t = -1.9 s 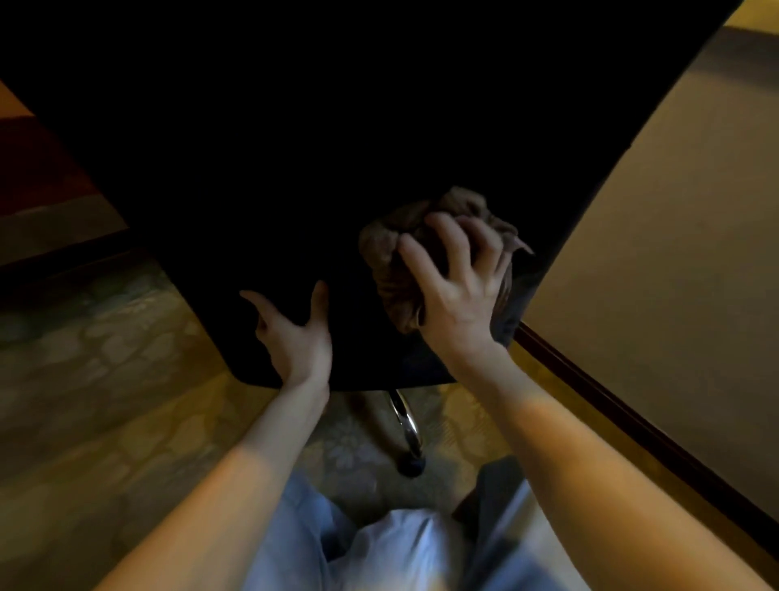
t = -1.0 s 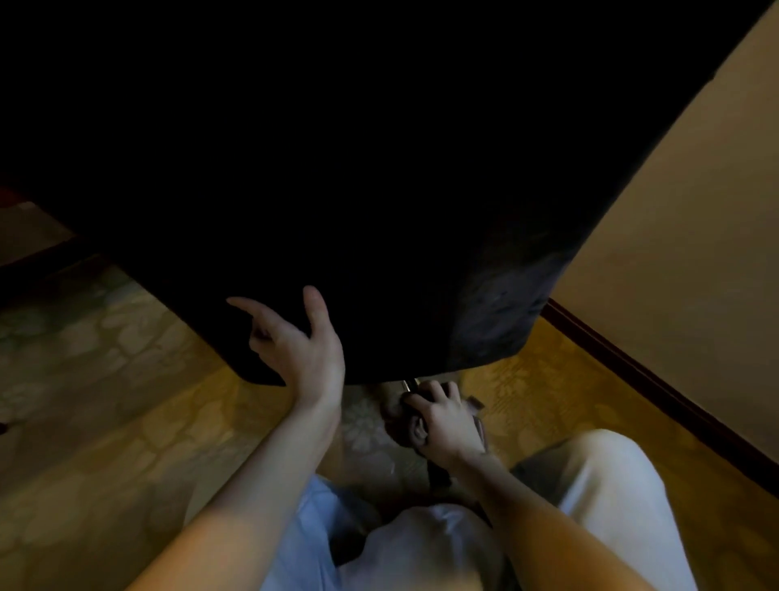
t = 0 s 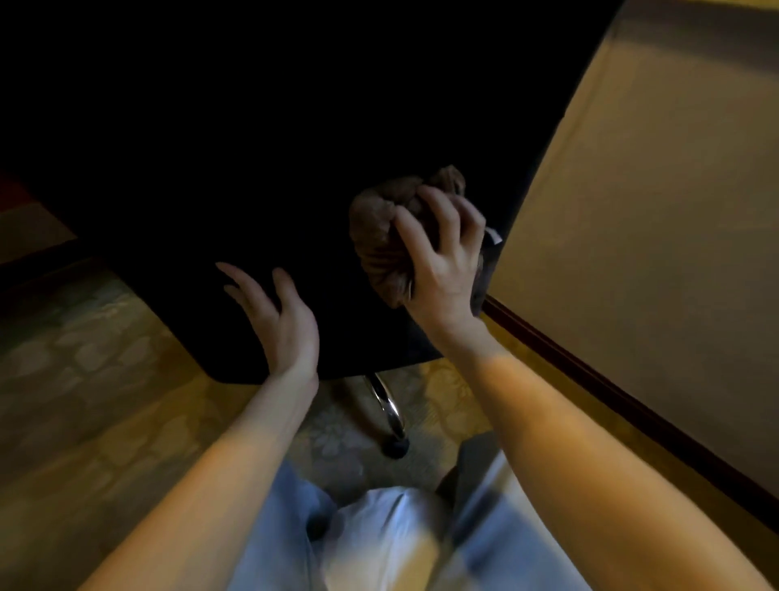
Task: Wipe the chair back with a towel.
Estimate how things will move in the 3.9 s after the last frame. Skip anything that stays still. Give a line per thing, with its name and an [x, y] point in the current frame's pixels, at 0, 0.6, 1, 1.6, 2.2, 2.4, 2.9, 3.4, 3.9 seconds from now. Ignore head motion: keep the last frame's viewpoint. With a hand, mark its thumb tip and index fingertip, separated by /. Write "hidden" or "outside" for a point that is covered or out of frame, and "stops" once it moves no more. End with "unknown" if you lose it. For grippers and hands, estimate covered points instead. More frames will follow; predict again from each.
brown towel: [408, 232] [403, 370] [403, 382] [410, 75] [404, 341] [409, 380] [409, 402] [437, 148] [430, 299]
black swivel office chair: [329, 195] [337, 209] [319, 196] [268, 167] [318, 197] [334, 198] [320, 179] [273, 159] [310, 179]
left hand: [271, 272]/[217, 262] [301, 271]/[226, 270] [277, 275]/[206, 268] [248, 251]/[194, 247] [275, 242]/[212, 251] [277, 253]/[218, 256] [260, 257]/[204, 261] [272, 223]/[253, 234] [302, 206]/[286, 223]
right hand: [386, 239]/[406, 205] [398, 382]/[395, 348] [398, 382]/[389, 344] [384, 77]/[384, 5] [390, 347]/[392, 316] [405, 391]/[397, 359] [398, 397]/[394, 367] [436, 147]/[428, 72] [418, 300]/[428, 267]

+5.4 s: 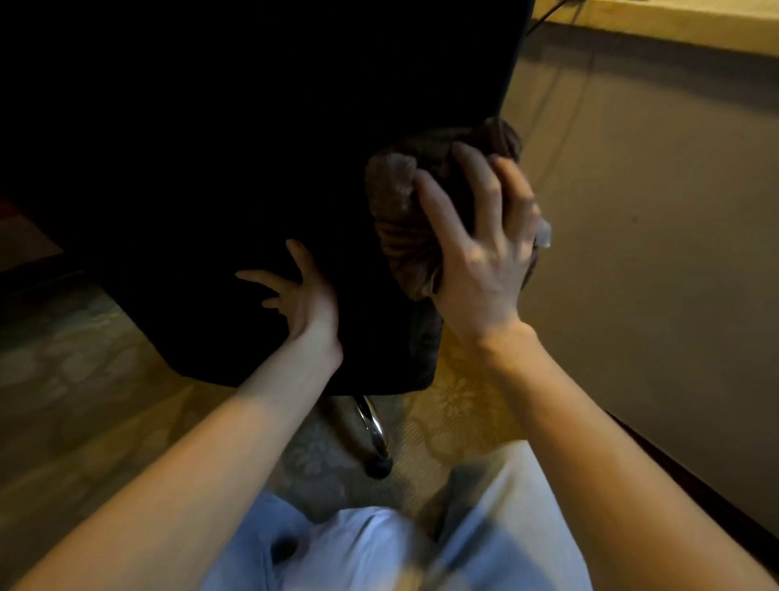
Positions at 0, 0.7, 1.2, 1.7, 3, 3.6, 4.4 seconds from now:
brown towel: [438, 207] [420, 404] [426, 388] [398, 103] [244, 170] [187, 226] [147, 273]
black swivel office chair: [286, 201] [308, 229] [284, 216] [247, 187] [164, 249] [149, 267] [112, 177]
left hand: [289, 246]/[241, 269] [279, 249]/[248, 256] [245, 258]/[213, 266] [171, 175]/[116, 161] outside outside outside
right hand: [433, 212]/[429, 170] [406, 421]/[402, 393] [415, 398]/[424, 358] [396, 75]/[428, 32] [201, 193]/[254, 120] [175, 239]/[190, 161] [137, 300]/[108, 258]

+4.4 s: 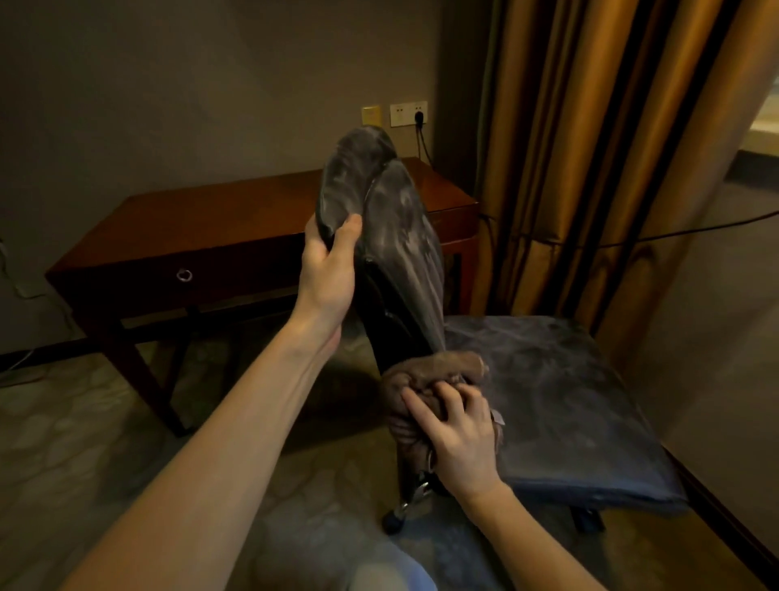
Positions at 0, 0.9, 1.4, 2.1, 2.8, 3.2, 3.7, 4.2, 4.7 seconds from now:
brown towel: [432, 400] [428, 382] [442, 452] [417, 407] [411, 323] [357, 149] [299, 242] [303, 183] [363, 180]
black swivel office chair: [456, 347] [453, 357] [451, 358] [442, 365] [406, 395] [376, 306] [401, 326] [385, 302] [383, 314]
left hand: [353, 217]/[339, 202] [349, 228]/[334, 209] [341, 224]/[334, 210] [329, 218]/[327, 205] [282, 222]/[280, 212] [205, 168]/[272, 167] [188, 199]/[245, 199] [191, 197]/[253, 192] [203, 181]/[247, 178]
right hand: [419, 418]/[412, 384] [414, 406]/[415, 368] [424, 473]/[414, 436] [404, 439]/[406, 388] [404, 320]/[421, 260] [352, 153]/[357, 81] [293, 257]/[262, 197] [313, 205]/[291, 140] [360, 196]/[355, 135]

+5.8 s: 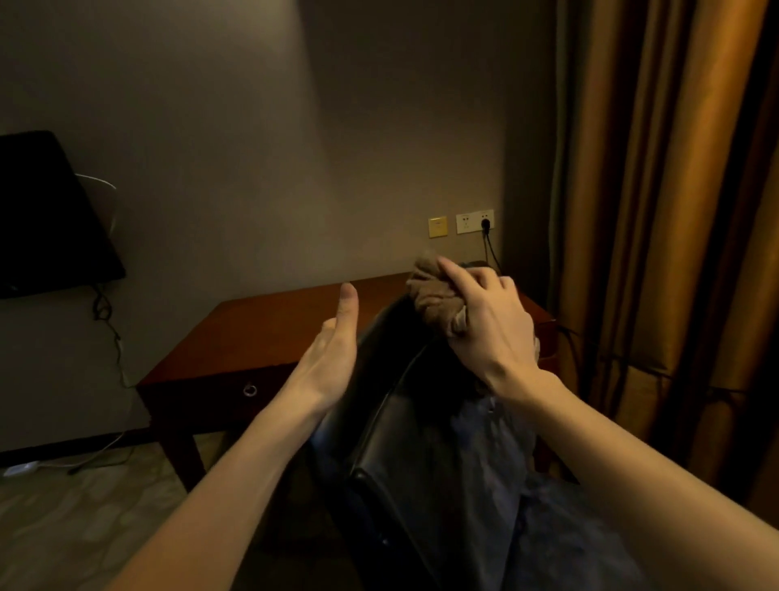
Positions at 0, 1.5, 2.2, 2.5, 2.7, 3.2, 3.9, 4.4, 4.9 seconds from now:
brown towel: [438, 299] [475, 271] [469, 276] [446, 346] [453, 350] [509, 274] [516, 253] [531, 303] [490, 266]
black swivel office chair: [444, 463] [452, 402] [448, 413] [449, 439] [440, 437] [449, 398] [447, 393] [441, 394] [439, 408]
left hand: [348, 275]/[350, 307] [402, 322]/[395, 297] [406, 322]/[401, 301] [418, 282]/[415, 285] [437, 279]/[419, 286] [444, 287]/[426, 273] [452, 289]/[434, 270] [451, 289]/[432, 270] [449, 288]/[427, 274]
right hand: [444, 317]/[444, 251] [476, 286]/[470, 243] [470, 293]/[464, 251] [443, 366]/[425, 321] [445, 354]/[427, 322] [503, 289]/[505, 248] [512, 265]/[519, 231] [522, 305]/[522, 294] [494, 288]/[488, 252]

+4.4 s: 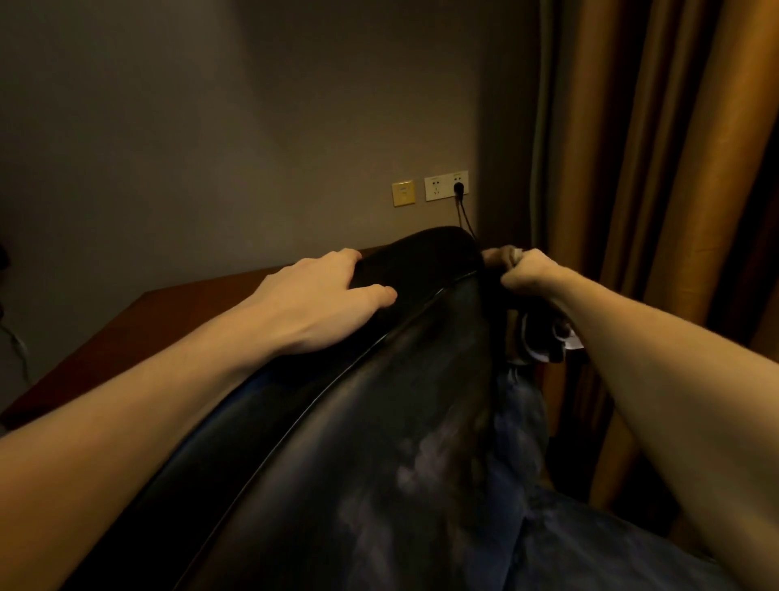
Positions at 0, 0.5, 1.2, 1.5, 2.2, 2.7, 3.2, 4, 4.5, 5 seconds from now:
brown towel: [517, 286] [460, 238] [415, 302] [324, 428] [435, 536] outside [506, 406] [506, 289] [397, 413] [446, 521]
black swivel office chair: [383, 451] [382, 471] [386, 576] outside outside outside outside [432, 506] [421, 578] outside
left hand: [394, 279]/[369, 247] [392, 277]/[363, 253] [292, 342]/[284, 295] [265, 332]/[276, 308] [222, 457]/[225, 380] [252, 431]/[221, 347] [356, 341]/[307, 282] [388, 370]/[332, 287] [366, 327]/[320, 282] [318, 364]/[292, 298]
right hand: [506, 291]/[504, 274] [467, 269]/[457, 216] [425, 348]/[415, 274] [322, 495]/[315, 394] outside/[411, 454] outside/[208, 578] [490, 452]/[497, 359] [510, 329]/[505, 270] [400, 478]/[390, 373] outside/[418, 459]

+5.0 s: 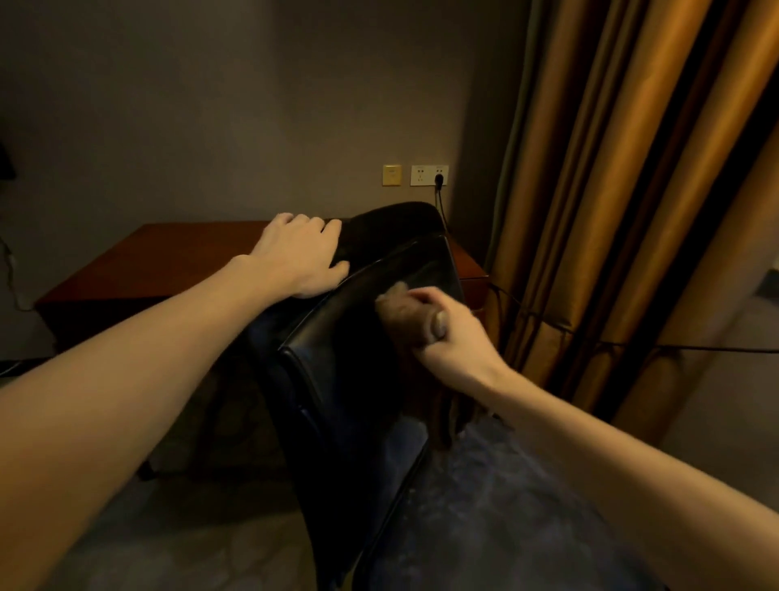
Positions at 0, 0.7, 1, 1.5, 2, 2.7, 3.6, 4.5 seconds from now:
brown towel: [411, 323] [480, 271] [503, 261] [420, 279] [349, 377] [452, 271] [453, 327] [372, 377]
black swivel office chair: [389, 420] [407, 365] [414, 349] [396, 355] [405, 352] [388, 375] [407, 414] [393, 422]
left hand: [353, 256]/[336, 222] [375, 254]/[353, 219] [391, 246]/[373, 212] [380, 251]/[355, 215] [358, 261]/[331, 225] [357, 281]/[324, 230] [323, 291]/[302, 227] [296, 255]/[291, 246]
right hand: [411, 348]/[401, 300] [473, 295]/[498, 254] [499, 284]/[522, 244] [417, 303]/[421, 264] [346, 392]/[334, 354] [450, 295]/[456, 256] [445, 346]/[455, 294] [365, 378]/[354, 339]

